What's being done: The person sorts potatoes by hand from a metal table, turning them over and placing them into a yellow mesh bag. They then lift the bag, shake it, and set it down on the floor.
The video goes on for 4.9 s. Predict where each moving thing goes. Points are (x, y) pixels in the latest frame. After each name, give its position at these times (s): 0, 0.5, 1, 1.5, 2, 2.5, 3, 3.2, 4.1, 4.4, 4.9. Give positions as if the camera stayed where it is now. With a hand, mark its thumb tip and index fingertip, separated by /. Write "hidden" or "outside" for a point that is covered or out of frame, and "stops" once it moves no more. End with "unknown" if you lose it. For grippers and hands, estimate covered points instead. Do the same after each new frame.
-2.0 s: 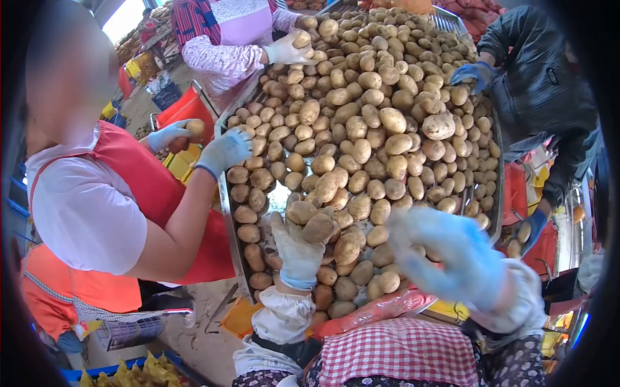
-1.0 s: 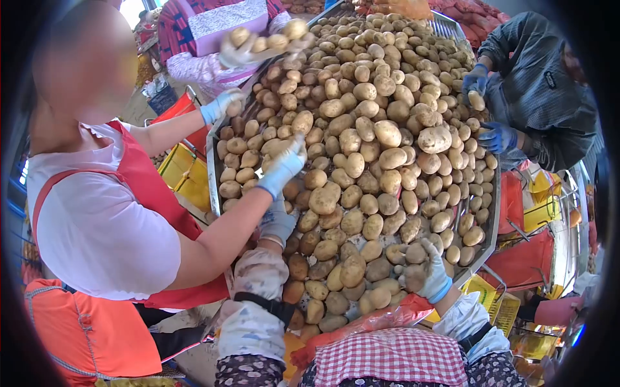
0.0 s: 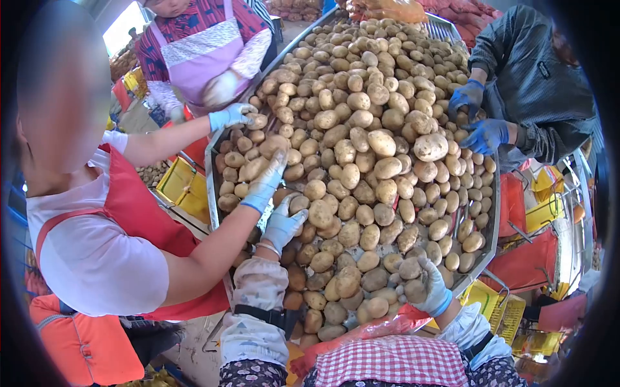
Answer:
handful of dark potatoes: (413, 279) (409, 277) (412, 278) (408, 280) (400, 280) (410, 284) (432, 292) (433, 290) (489, 296) (501, 307) (534, 255)
handful of round potatoes: hidden hidden hidden (302, 247) (295, 243) (362, 279) (379, 283) (386, 280) (478, 288) (496, 293) (532, 242)
left hand: (308, 211)/(297, 196) (293, 202)/(302, 198) (322, 204)/(325, 207) (304, 232)/(309, 229) (280, 225)/(311, 230) (347, 257)/(379, 263) (351, 269)/(379, 259) (354, 273)/(382, 262) (474, 274)/(478, 283) (500, 280)/(498, 289) (534, 237)/(533, 241)
right hand: (423, 257)/(398, 268) (424, 253)/(394, 264) (424, 255)/(397, 265) (421, 260)/(398, 269) (411, 258)/(384, 268) (427, 264)/(396, 266) (453, 271)/(415, 271) (454, 268)/(416, 269) (505, 287)/(486, 280) (515, 299)/(501, 292) (546, 252)/(536, 246)

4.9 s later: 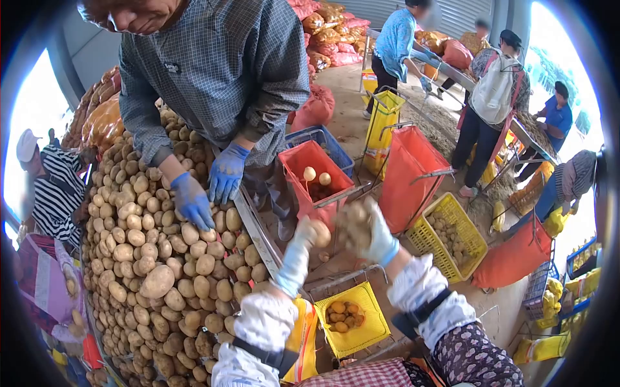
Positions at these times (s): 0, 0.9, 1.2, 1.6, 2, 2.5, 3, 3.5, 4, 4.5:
rough brown potato: hidden hidden hidden (164, 367) (164, 367) (164, 369) (165, 379) outside (343, 312) hidden
left hand: (311, 230)/(322, 229) (242, 355)/(239, 342) (225, 372)/(226, 359) outside outside outside outside/(158, 386) outside outside/(186, 385) outside
right hand: (370, 202)/(347, 214) (348, 123)/(331, 135) (333, 224)/(327, 230) (215, 364)/(203, 347) outside/(190, 383) (174, 378)/(153, 371) (151, 373)/(149, 373) outside (344, 305)/(348, 289) (248, 378)/(233, 362)

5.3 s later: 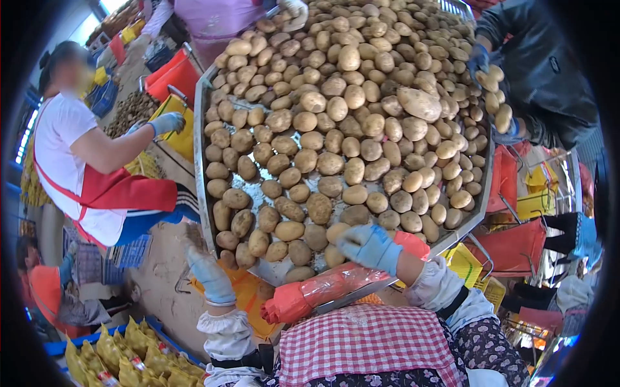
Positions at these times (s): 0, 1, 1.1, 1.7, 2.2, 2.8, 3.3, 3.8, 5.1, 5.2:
smooth tan potato: hidden hidden hidden hidden hidden (351, 222) (374, 219) (427, 207) hidden hidden
left hand: (194, 241)/(189, 225) (296, 249)/(287, 225) (295, 257)/(288, 231) (279, 231)/(269, 204) (291, 252)/(281, 222) (297, 263)/(291, 231) (299, 252)/(295, 228) (342, 223)/(335, 196) (358, 194)/(352, 160) (349, 213)/(344, 179)
right hand: (341, 245)/(337, 234) (326, 240)/(334, 227) (324, 241)/(331, 230) (341, 242)/(333, 224) (340, 236)/(341, 232) (350, 228)/(353, 204) (388, 207)/(364, 204) (434, 197)/(417, 196) (402, 222)/(393, 209) (399, 221)/(390, 206)

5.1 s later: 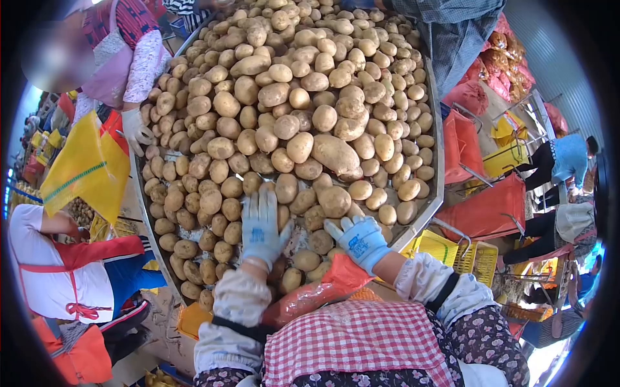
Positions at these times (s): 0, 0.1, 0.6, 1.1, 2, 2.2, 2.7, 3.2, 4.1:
smooth oval potato: hidden hidden (331, 206) (383, 222) hidden hidden (353, 239) (325, 236) (312, 258)
left hand: (289, 220)/(272, 190) (284, 242)/(269, 211) (301, 240)/(290, 209) (312, 266)/(311, 237) (290, 271)/(273, 239) (275, 279)/(253, 252) (299, 241)/(287, 219) (266, 277)/(257, 253) (235, 328)/(232, 318)
right hand: (344, 236)/(331, 225) (340, 235)/(327, 222) (345, 208)/(338, 196) (373, 208)/(365, 199) (345, 255)/(348, 249) (335, 259)/(338, 251) (344, 218)/(329, 221) (317, 236)/(322, 227) (299, 229)/(291, 238)

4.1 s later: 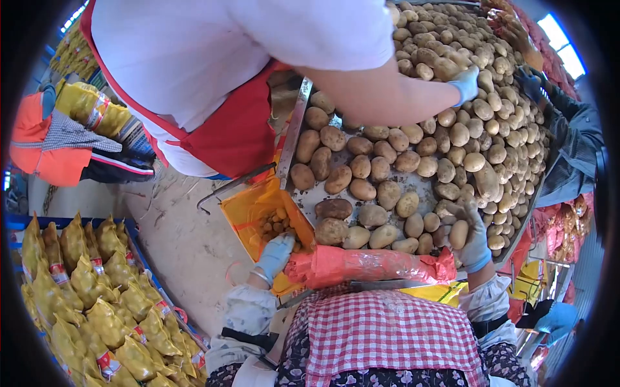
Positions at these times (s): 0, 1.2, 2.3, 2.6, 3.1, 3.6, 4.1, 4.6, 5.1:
large elongated potato: (486, 179) (486, 179) (486, 179) (486, 179) (486, 179) (486, 179) (483, 184) (475, 173) (470, 169)
smooth oval potato: (458, 234) (473, 298) (489, 258) (486, 288) (539, 269) hidden hidden hidden hidden
left hand: (289, 247)/(291, 235) (316, 271)/(314, 253) (416, 234)/(408, 244) (430, 222)/(441, 194) (436, 219)/(435, 195) (495, 205)/(509, 191) (486, 201)/(498, 185) (479, 191)/(490, 172) (477, 187)/(486, 166)
right hand: (471, 207)/(453, 209) (483, 286)/(460, 279) (501, 261)/(490, 241) (496, 285)/(488, 278) (541, 275)/(533, 267) (525, 279)/(521, 271) (450, 299)/(445, 299) (405, 291)/(401, 292) (410, 288)/(407, 285)

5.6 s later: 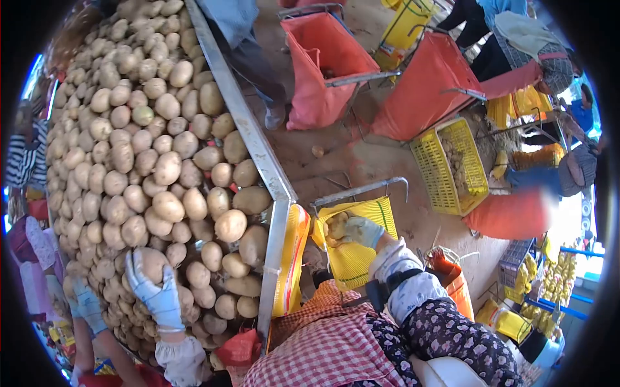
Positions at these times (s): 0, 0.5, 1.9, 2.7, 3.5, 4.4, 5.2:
large elongated potato: (150, 266) (142, 267) (154, 324) (144, 328) (177, 370) hidden hidden
pale oval potato: hidden hidden hidden (177, 200) (177, 200) (170, 185) (234, 253)
left hand: (165, 267)/(136, 251) (146, 270)/(124, 258) (152, 324)/(165, 310) (166, 338)/(119, 341) outside/(158, 359) outside (147, 328)/(155, 312)
right hand: (346, 226)/(339, 222) (362, 216)/(364, 212) (155, 366)/(133, 313) (144, 340)/(130, 304) (178, 375)/(158, 345) (129, 280)/(111, 251) (160, 317)/(158, 323)

